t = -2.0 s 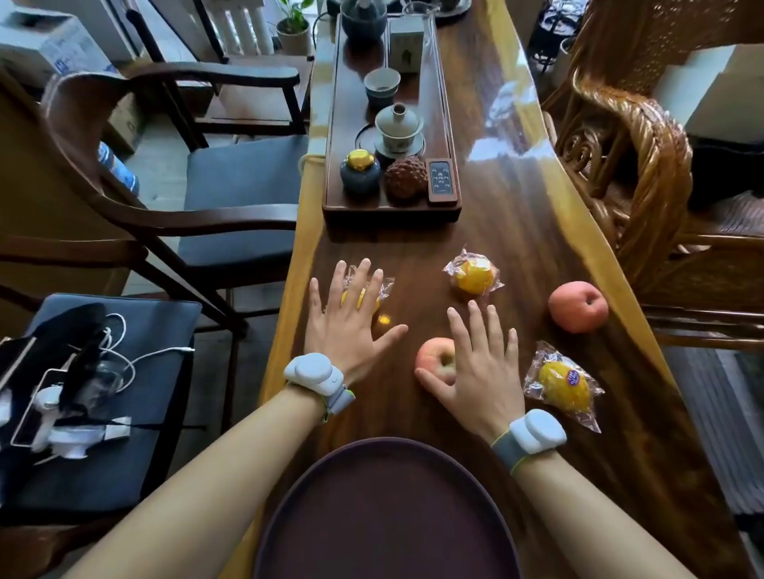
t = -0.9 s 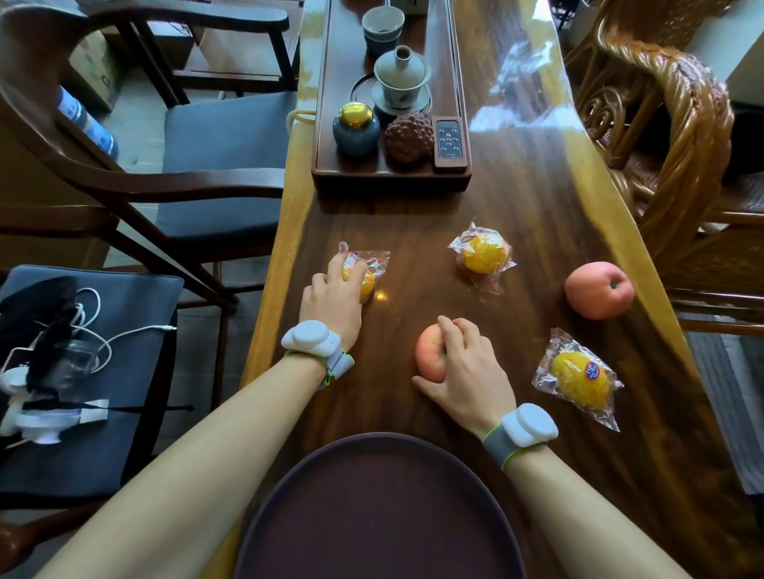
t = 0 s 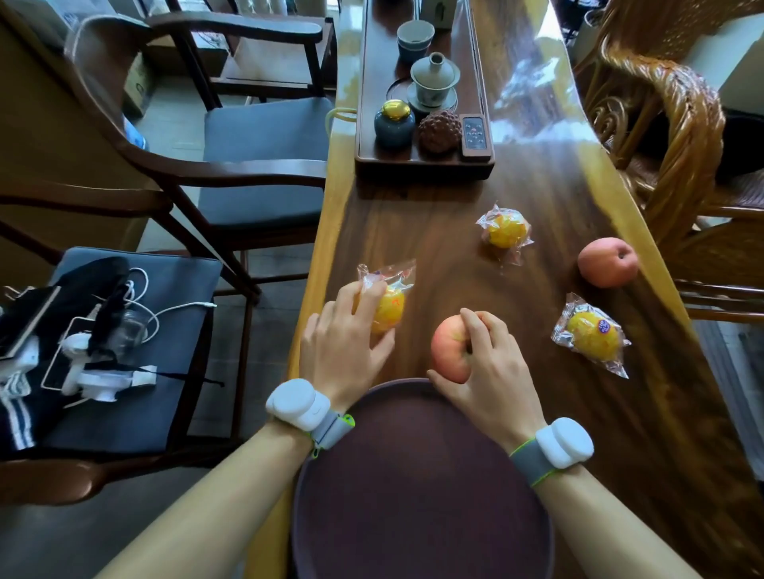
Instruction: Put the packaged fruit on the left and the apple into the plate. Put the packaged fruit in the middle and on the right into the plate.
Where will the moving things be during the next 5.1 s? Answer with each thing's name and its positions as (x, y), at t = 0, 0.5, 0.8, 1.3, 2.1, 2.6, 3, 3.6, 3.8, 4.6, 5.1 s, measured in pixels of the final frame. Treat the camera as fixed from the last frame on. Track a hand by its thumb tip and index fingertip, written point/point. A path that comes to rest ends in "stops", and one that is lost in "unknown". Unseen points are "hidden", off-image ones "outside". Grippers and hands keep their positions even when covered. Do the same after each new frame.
yellow lemon in clear wrapper: (382, 307) (336, 455) (343, 470) (351, 468) stops
red-yellow apple: (458, 347) (403, 435) (398, 432) (397, 429) (401, 424) stops
wrapped lemon with blue sticker: (593, 334) (593, 334) (593, 334) (593, 334) (593, 334) (593, 334) (593, 334) (593, 334) (589, 326) (588, 329) (590, 312)
left hand: (388, 330)/(379, 286) (353, 482)/(339, 434) (360, 499)/(343, 453) (379, 498)/(348, 447) (417, 362)/(384, 319) (535, 267)/(509, 221) (539, 251)/(522, 215) (523, 259)/(519, 215) (520, 263)/(518, 218) (495, 251)/(498, 221) (500, 259)/(493, 220)
right hand: (433, 375)/(464, 314) (383, 470)/(401, 398) (383, 471)/(393, 399) (380, 469)/(390, 394) (424, 397)/(452, 333) (565, 302)/(613, 262) (577, 308)/(620, 277) (553, 336)/(592, 296) (552, 336)/(590, 297) (557, 346)/(593, 298) (563, 334)/(597, 285)

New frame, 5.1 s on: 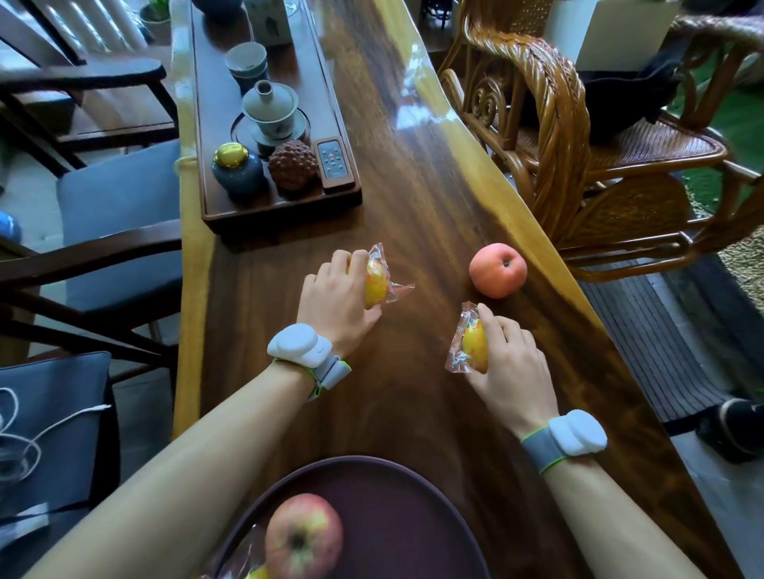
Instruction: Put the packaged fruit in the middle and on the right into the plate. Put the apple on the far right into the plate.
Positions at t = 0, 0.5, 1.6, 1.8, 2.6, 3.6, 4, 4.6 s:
yellow lemon in clear wrapper: (371, 282) (291, 392) outside outside outside hidden hidden hidden
wrapped lemon with blue sticker: (480, 343) (424, 407) outside outside outside outside stops
left hand: (376, 306)/(357, 267) (304, 431)/(259, 381) outside outside outside (419, 450)/(393, 408) (419, 432)/(395, 396) (439, 402)/(414, 372)
right hand: (462, 370)/(482, 309) (412, 446)/(421, 364) outside outside outside (490, 346)/(499, 311) (476, 306)/(491, 275) (481, 299)/(484, 251)

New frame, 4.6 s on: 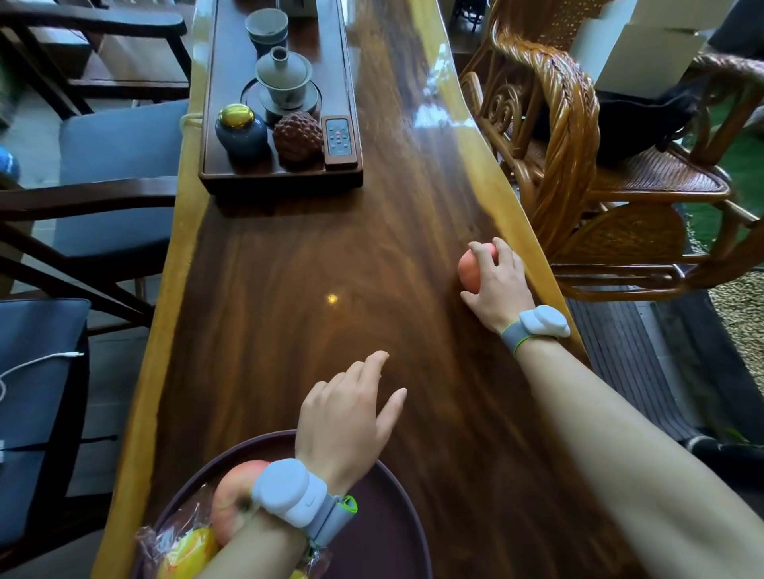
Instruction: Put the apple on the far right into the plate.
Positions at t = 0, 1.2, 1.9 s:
pinkish-red apple: (481, 269) (351, 507) (337, 528)
left hand: (403, 386)/(384, 355) outside outside
right hand: (466, 296)/(475, 248) (328, 550)/(349, 470) (331, 573)/(320, 508)

